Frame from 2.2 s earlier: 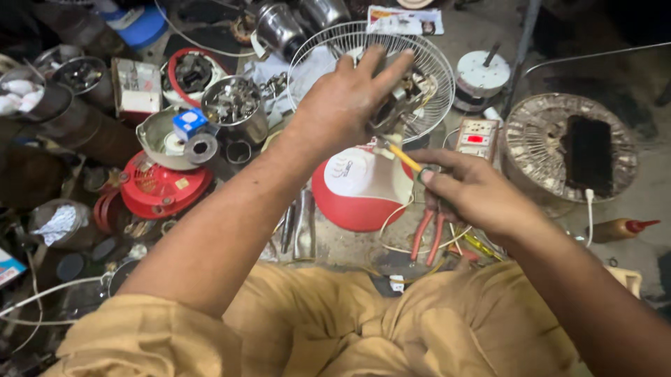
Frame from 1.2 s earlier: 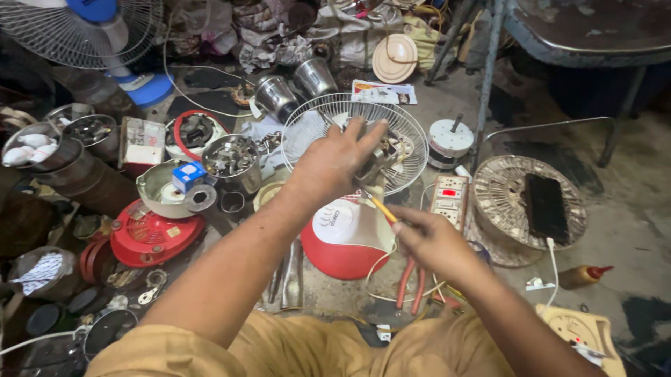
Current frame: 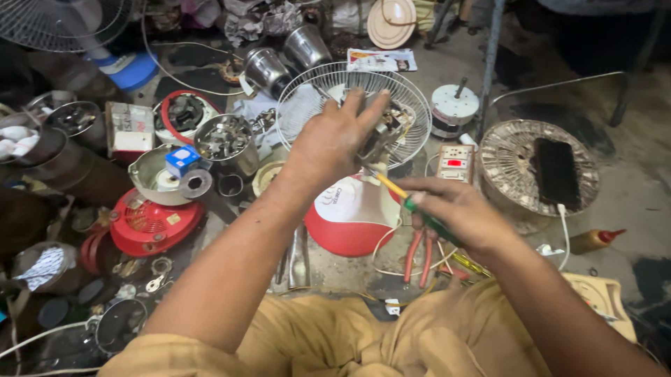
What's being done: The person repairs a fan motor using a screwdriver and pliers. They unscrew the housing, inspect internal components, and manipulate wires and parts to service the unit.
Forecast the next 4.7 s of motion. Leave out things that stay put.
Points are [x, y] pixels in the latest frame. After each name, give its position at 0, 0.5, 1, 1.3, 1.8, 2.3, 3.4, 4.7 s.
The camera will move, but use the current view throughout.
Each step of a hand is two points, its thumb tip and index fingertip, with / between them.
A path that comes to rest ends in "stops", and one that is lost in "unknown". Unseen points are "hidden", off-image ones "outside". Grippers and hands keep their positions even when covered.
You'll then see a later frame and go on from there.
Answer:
metal fan motor on red and white stand: [377, 136] [364, 136] [373, 135] [378, 135] [372, 122] [374, 135] [366, 121] [370, 116]
green-handled screwdriver with yellow sleeve: [411, 203] [412, 194] [425, 179] [414, 178] [405, 166] [407, 177] [408, 173] [400, 173]
right hand: [414, 200]/[396, 186] [434, 202]/[420, 184] [464, 176]/[457, 165] [445, 175]/[436, 181] [433, 168]/[426, 170] [434, 176]/[422, 174] [429, 170]/[428, 184] [402, 179]/[395, 171]

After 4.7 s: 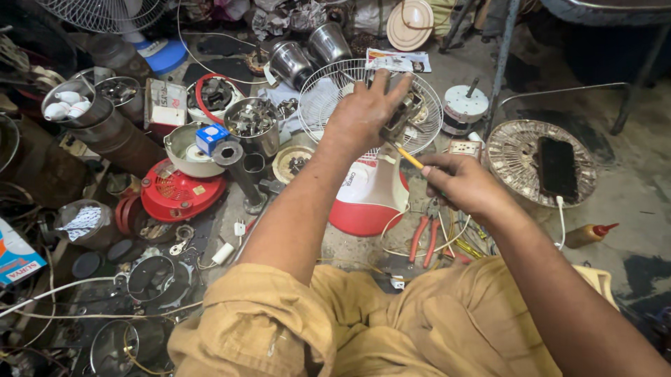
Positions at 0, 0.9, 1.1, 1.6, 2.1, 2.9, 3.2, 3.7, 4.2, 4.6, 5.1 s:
left hand: [372, 137]/[407, 72] [375, 138]/[406, 78] [379, 137]/[406, 78] [387, 129]/[405, 77] [382, 132]/[411, 79] [382, 133]/[406, 78] [384, 132]/[406, 79] [385, 132]/[402, 80] [379, 138]/[400, 80] stops
right hand: [424, 173]/[416, 166] [424, 178]/[421, 161] [423, 174]/[419, 172] [424, 181]/[421, 164] [426, 180]/[412, 167] [434, 174]/[425, 166] [429, 168]/[428, 171] [427, 173]/[436, 179] [425, 175]/[422, 164] [427, 173]/[424, 158] [421, 180]/[422, 164]

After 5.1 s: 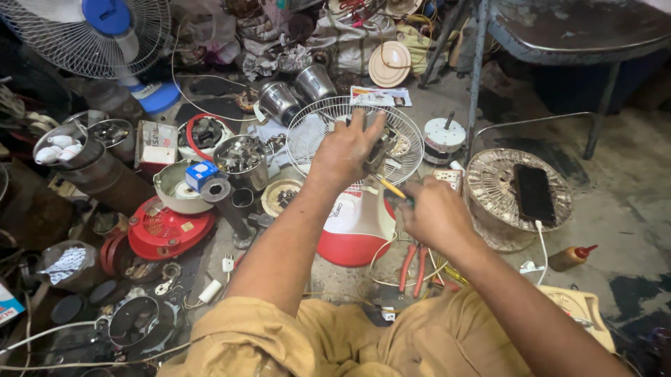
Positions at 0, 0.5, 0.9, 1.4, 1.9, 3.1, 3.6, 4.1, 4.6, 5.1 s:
metal fan motor on red and white stand: [377, 149] [377, 147] [375, 151] [372, 144] [366, 136] [369, 132] stops
green-handled screwdriver with yellow sleeve: [403, 196] [405, 212] [400, 213] [385, 188] [395, 174] [401, 169] stops
left hand: [365, 160]/[381, 112] [370, 163]/[381, 112] [359, 161]/[385, 114] [356, 171]/[371, 105] [365, 164]/[367, 102] stops
right hand: [405, 204]/[406, 189] [402, 218]/[404, 208] [384, 194]/[384, 192] [374, 167]/[372, 171] [379, 163]/[379, 166] [383, 160]/[384, 160] stops

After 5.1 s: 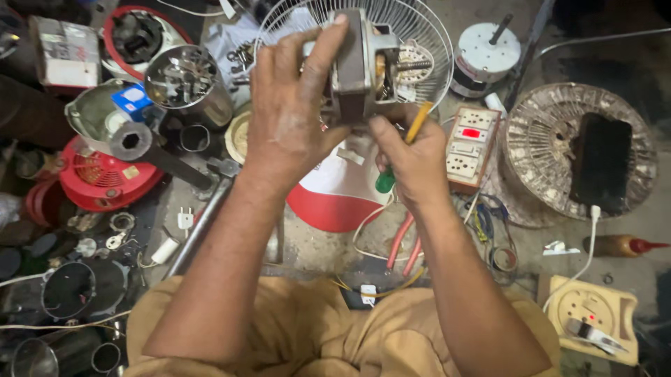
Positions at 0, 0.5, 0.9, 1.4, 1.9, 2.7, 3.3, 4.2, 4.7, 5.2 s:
metal fan motor on red and white stand: [354, 69] [355, 69] [351, 76] [351, 75] [352, 75] [337, 74] [335, 65] [342, 74] [349, 74] [350, 75]
green-handled screwdriver with yellow sleeve: [408, 140] [406, 136] [404, 139] [403, 143] [403, 142] [452, 140] [402, 208] [357, 285] stops
left hand: [349, 131]/[341, 20] [344, 131]/[339, 11] [343, 134]/[334, 17] [347, 128]/[333, 16] [342, 131]/[333, 16] [335, 132]/[304, 10] [351, 117]/[310, 5] [322, 51]/[331, 20] [335, 33]/[331, 11] unknown
right hand: [378, 122]/[379, 119] [375, 120]/[378, 123] [376, 123]/[376, 122] [371, 125]/[370, 119] [374, 123]/[373, 122] [431, 140]/[439, 139] [396, 186]/[408, 179] [341, 132]/[358, 16] [435, 122]/[480, 69] [459, 243]/[461, 235]

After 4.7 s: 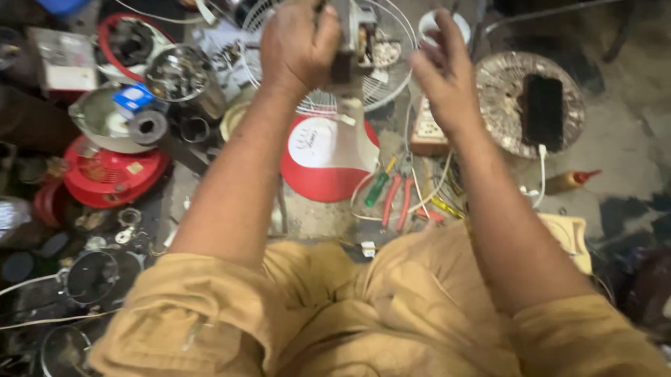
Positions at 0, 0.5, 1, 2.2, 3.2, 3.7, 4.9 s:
metal fan motor on red and white stand: [344, 44] [347, 42] [350, 40] stops
thin yellow screwdriver: [445, 206] hidden hidden [352, 105] [340, 118] [337, 122] [344, 102]
right hand: [410, 80]/[437, 39] [438, 199]/[439, 194] [430, 177]/[435, 177] [360, 114]/[340, 126] [353, 110]/[344, 120] [350, 102]/[335, 111] [357, 96]/[350, 117]

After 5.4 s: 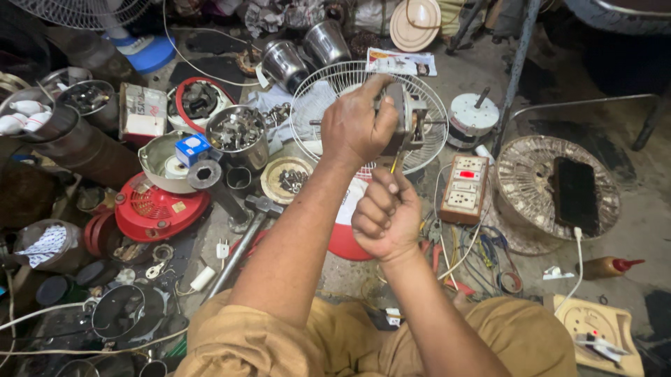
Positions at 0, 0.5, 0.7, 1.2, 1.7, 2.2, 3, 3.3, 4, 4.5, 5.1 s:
right hand: [395, 172]/[392, 190] [395, 173]/[382, 190] [397, 166]/[384, 186] [398, 166]/[387, 171] [397, 167]/[382, 183] [397, 171]/[382, 187] [394, 166]/[394, 186] stops

